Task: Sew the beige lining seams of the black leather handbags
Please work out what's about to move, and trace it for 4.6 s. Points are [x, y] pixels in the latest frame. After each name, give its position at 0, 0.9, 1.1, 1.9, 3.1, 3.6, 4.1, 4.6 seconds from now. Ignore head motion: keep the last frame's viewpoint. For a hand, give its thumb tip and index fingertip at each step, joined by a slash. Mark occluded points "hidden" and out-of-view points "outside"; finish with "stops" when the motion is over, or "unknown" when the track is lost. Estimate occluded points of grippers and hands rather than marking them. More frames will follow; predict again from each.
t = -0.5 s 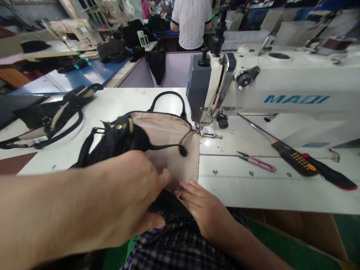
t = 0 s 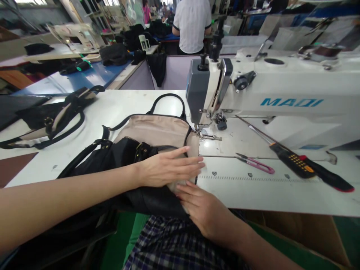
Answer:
black leather handbag with beige lining: [138, 161] [144, 151] [147, 146] [142, 169] [142, 160] [143, 166] [143, 166] [147, 160]
left hand: [176, 173]/[196, 175] [186, 169]/[194, 164] [187, 159]/[195, 155] [179, 167]/[193, 161] [187, 190]/[179, 184] [155, 226]/[181, 189] [186, 187]/[200, 162] [181, 166]/[194, 152]
right hand: [184, 212]/[173, 206] [204, 183]/[192, 181] [203, 173]/[193, 173] [199, 168]/[187, 164] [206, 170]/[192, 163] [198, 191]/[190, 196] [196, 192]/[187, 198] [198, 182]/[190, 186]

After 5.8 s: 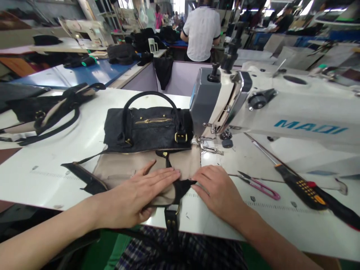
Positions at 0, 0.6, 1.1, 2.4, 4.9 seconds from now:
black leather handbag with beige lining: [147, 154] [148, 154] [147, 154] [156, 120] hidden
black leather handbag with beige lining: [48, 110] [48, 110] [48, 110] [48, 110] [17, 92]
left hand: [152, 202]/[179, 176] [160, 198]/[189, 186] [176, 198]/[192, 191] [182, 144]/[195, 142] [54, 111]/[40, 105]
right hand: [193, 183]/[192, 183] [196, 194]/[188, 193] [203, 208]/[187, 197] [203, 172]/[196, 158] unknown

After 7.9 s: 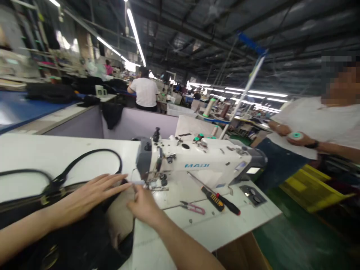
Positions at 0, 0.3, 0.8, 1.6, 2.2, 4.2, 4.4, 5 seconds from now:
black leather handbag with beige lining: [67, 229] outside outside outside outside [90, 232] [86, 236] [61, 258]
left hand: [94, 195]/[127, 186] [122, 194]/[131, 189] [126, 186]/[132, 182] [130, 196]/[131, 190] [133, 192]/[131, 187] [144, 176]/[146, 163] unknown
right hand: [132, 204]/[133, 191] [135, 247]/[116, 251] [125, 245]/[115, 251] outside outside [144, 239]/[135, 236] unknown

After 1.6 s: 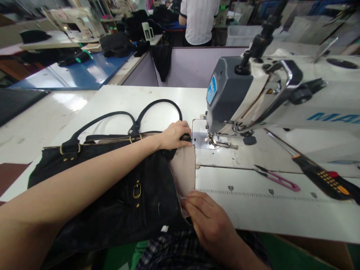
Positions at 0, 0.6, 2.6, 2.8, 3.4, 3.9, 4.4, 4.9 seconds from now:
black leather handbag with beige lining: [115, 191] [125, 199] [164, 167] [161, 169] [149, 180] [136, 193] [134, 200] [137, 192]
left hand: [190, 145]/[190, 139] [192, 141]/[190, 137] [205, 127]/[205, 112] unknown
right hand: [195, 212]/[178, 207] [201, 210]/[187, 204] [215, 193]/[203, 185] unknown

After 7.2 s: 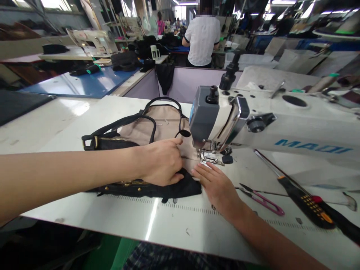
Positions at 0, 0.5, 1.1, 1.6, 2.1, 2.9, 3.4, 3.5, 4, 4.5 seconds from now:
black leather handbag with beige lining: [146, 154] [141, 183] [139, 187] [137, 185] [144, 169] [138, 174] [142, 166] [144, 165] [148, 154] [150, 139]
left hand: [184, 184]/[172, 177] [181, 182]/[197, 170] [170, 179]/[195, 162] [171, 185]/[194, 169] [184, 175]/[187, 174] [183, 263]/[191, 205] [162, 231]/[188, 196] [163, 225]/[191, 195] [181, 189]/[192, 182] [185, 162]/[192, 159]
right hand: [203, 179]/[191, 173] [203, 186]/[189, 183] [197, 193]/[185, 192] [197, 198]/[186, 198] [200, 184]/[188, 180] [197, 237]/[188, 235] [194, 211]/[186, 213] [196, 207]/[188, 207] [203, 194]/[191, 186] [201, 183]/[196, 166]

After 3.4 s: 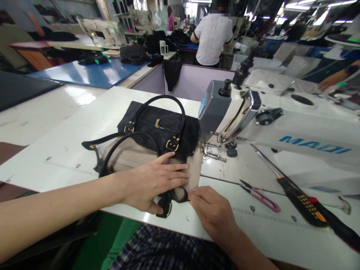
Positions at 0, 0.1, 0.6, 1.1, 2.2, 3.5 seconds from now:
black leather handbag with beige lining: [149, 154] [151, 153] [154, 143] [156, 129] [28, 193] [114, 187]
left hand: [164, 214]/[191, 185] [166, 209]/[193, 184] [184, 178]/[194, 173] [189, 154]/[195, 153] [146, 137]/[153, 134] [167, 140]/[176, 140]
right hand: [195, 198]/[187, 200] [198, 195]/[189, 195] [204, 185]/[193, 176] [203, 175]/[199, 159] [164, 153]/[157, 143] [134, 247]/[131, 211]

